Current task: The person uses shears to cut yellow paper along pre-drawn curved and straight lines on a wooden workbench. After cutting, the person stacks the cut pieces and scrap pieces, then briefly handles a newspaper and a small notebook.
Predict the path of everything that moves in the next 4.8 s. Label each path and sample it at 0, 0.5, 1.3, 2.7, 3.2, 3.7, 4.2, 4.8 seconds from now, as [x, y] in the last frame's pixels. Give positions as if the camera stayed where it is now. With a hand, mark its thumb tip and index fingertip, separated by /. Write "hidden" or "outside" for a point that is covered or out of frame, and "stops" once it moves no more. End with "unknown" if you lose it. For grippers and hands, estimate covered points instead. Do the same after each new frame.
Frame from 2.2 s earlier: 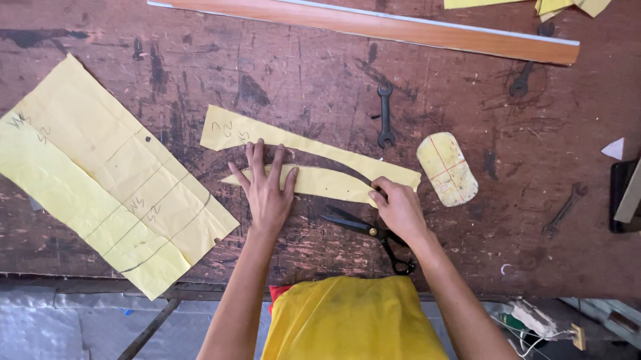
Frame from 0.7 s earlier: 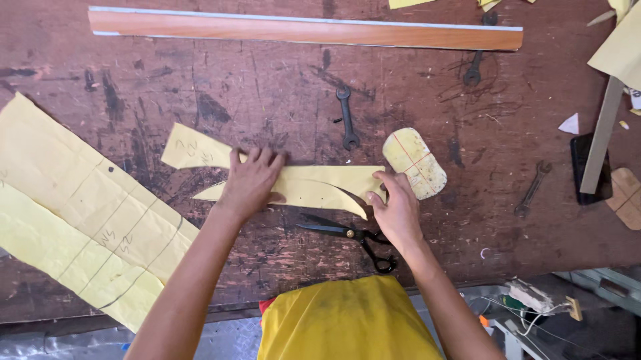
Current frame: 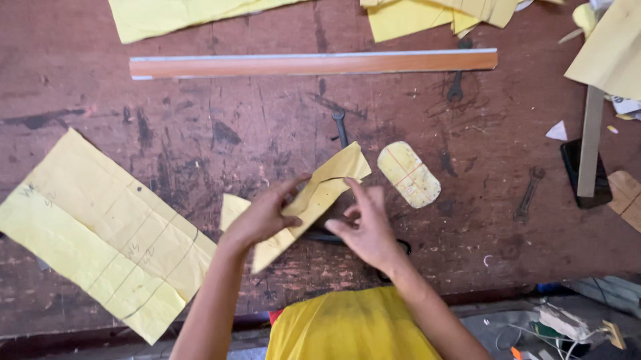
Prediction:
long flared yellow paper strip: [301, 195] [354, 122] outside [296, 3] stops
pointed yellow paper strip: [298, 218] [336, 207] outside outside stops
large two-tone yellow pattern sheet: [105, 232] [105, 232] [105, 232] [61, 217] [146, 198] [149, 197] [115, 231] [135, 230]
black tailor's shears: [335, 238] [335, 238] hidden [330, 222] [317, 226] [314, 230] [358, 223] [312, 212]
left hand: [303, 224]/[308, 175] [347, 207]/[307, 148] [295, 190]/[292, 178] [196, 202]/[164, 195] [215, 257]/[203, 226] [231, 209]/[197, 187] [178, 195]/[148, 178] [205, 253]/[212, 227]
right hand: [332, 222]/[345, 182] [340, 180]/[355, 145] outside [370, 244]/[368, 224] [361, 252]/[353, 228] [356, 257]/[347, 231] [391, 258]/[389, 238] [346, 246]/[348, 246]

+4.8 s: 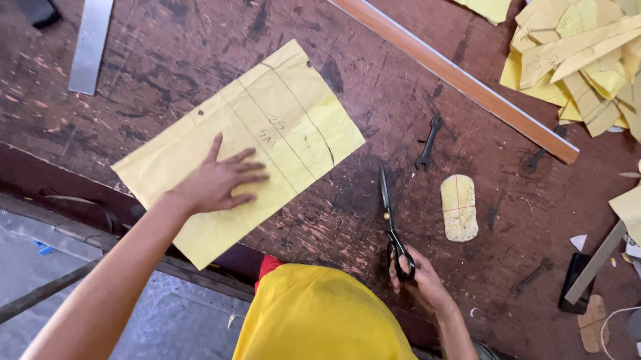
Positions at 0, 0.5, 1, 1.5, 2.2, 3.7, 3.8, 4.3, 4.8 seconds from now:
large two-tone yellow pattern sheet: [240, 152] [236, 152] [238, 156] [241, 156] [236, 156] [224, 167] [223, 168] [220, 171] [220, 173]
black tailor's shears: [389, 217] [351, 227] [343, 224] [342, 226] [346, 220] [348, 208] [348, 207] [348, 203] [347, 197]
left hand: [254, 200]/[269, 177] [313, 158]/[306, 130] [315, 162]/[308, 134] [317, 165]/[307, 136] [316, 166]/[306, 136] [311, 174]/[301, 144] [311, 174]/[301, 145] [309, 176]/[298, 144] [309, 178]/[294, 143]
right hand: [400, 260]/[392, 259] [365, 266]/[352, 261] [351, 264]/[343, 257] [347, 268]/[341, 258] [353, 261]/[348, 252] [363, 244]/[358, 235] [363, 243]/[358, 234] [365, 240]/[361, 231] [364, 232]/[359, 223]

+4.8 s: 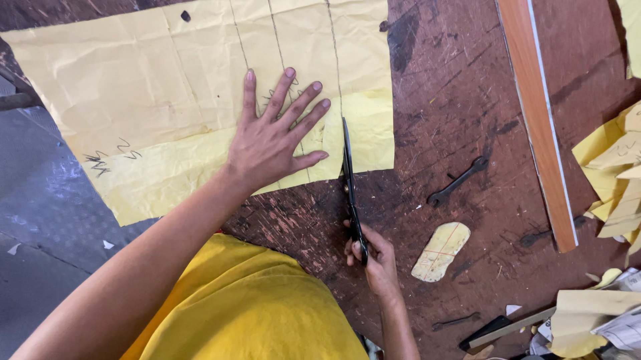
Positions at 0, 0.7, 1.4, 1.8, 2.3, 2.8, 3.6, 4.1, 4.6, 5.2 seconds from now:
large two-tone yellow pattern sheet: [212, 102] [212, 100] [207, 96] [209, 92] [199, 91] [204, 84] [198, 82] [195, 79] [190, 76] [190, 66]
black tailor's shears: [350, 187] [349, 176] [349, 162] [351, 155] [344, 157] [345, 142] [345, 124] [346, 108] [352, 97] [367, 91]
left hand: [327, 156]/[328, 98] [325, 156]/[325, 95] [324, 156]/[325, 95] [325, 157]/[328, 96] [318, 77]/[312, 27] stops
right hand: [351, 239]/[347, 220] [350, 228]/[347, 210] [348, 219]/[345, 200] [350, 213]/[349, 195] [345, 211]/[343, 195] [343, 197]/[342, 181] [343, 178]/[343, 163] [346, 169]/[345, 154] [355, 158]/[355, 143] [380, 149]/[377, 130]

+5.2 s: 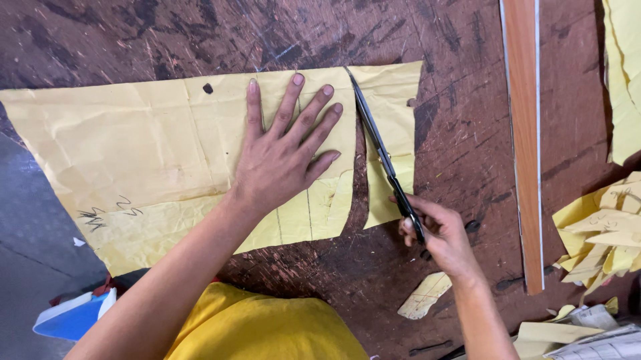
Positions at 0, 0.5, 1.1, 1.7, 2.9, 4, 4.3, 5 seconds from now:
large two-tone yellow pattern sheet: [215, 165] [200, 166] [192, 165] [185, 167] [149, 116] stops
black tailor's shears: [386, 160] [390, 159] [386, 156] [386, 156] [464, 298] [440, 287] stops
short wide yellow paper strip: [391, 140] [391, 140] [391, 140] [391, 140] [419, 157] [431, 161] [433, 154] [436, 140]
small black marking lead: hidden hidden hidden hidden hidden hidden [470, 197] [458, 168]
left hand: [340, 156]/[339, 106] [340, 156]/[343, 107] [338, 153]/[333, 91] [336, 158]/[333, 91] [423, 207]/[435, 141] [408, 181]/[433, 158] [418, 164]/[445, 140] [418, 158]/[447, 132]
right hand: [401, 222]/[395, 198] [415, 222]/[408, 197] [413, 219]/[406, 193] [414, 217]/[408, 190] [440, 326]/[446, 317] [462, 232]/[469, 231] [446, 187]/[453, 179] [435, 165]/[439, 159]

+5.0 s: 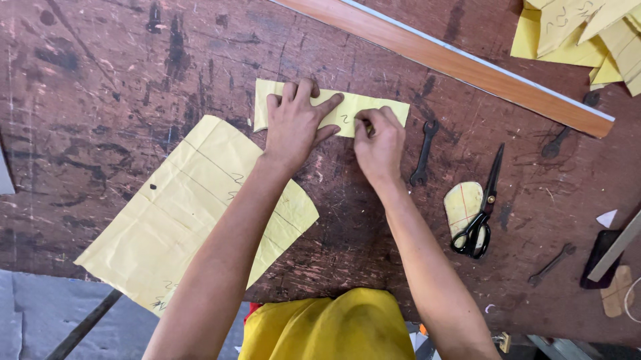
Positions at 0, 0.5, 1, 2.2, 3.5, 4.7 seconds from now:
small black marking lead: [359, 120] [358, 126] [373, 130] [363, 129] [354, 128] [359, 137]
right hand: [357, 122]/[356, 116] [360, 130]/[358, 124] [372, 134]/[376, 127] [364, 134]/[367, 126] [354, 133]/[356, 126] [360, 135]/[360, 130]

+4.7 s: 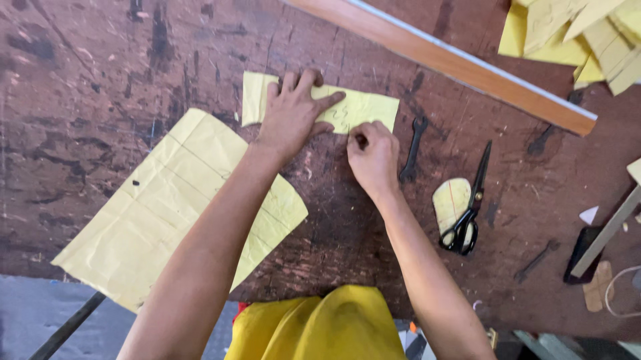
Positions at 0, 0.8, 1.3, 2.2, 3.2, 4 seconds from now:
large two-tone yellow pattern sheet: [178, 210] [178, 210] [178, 210] [178, 210] [214, 278] hidden
short wide yellow paper strip: [320, 105] [318, 97] [319, 86] [356, 117] [357, 102] [357, 102]
small black marking lead: [354, 134] [361, 122] hidden hidden hidden hidden
left hand: [330, 128]/[343, 93] [328, 127]/[341, 90] [360, 101]/[302, 58] [394, 134]/[364, 87] [227, 200]/[172, 175] outside
right hand: [355, 132]/[355, 127] [364, 128]/[363, 124] [411, 192]/[415, 188] [564, 170]/[575, 160] [538, 163]/[546, 153] [592, 97]/[602, 88]

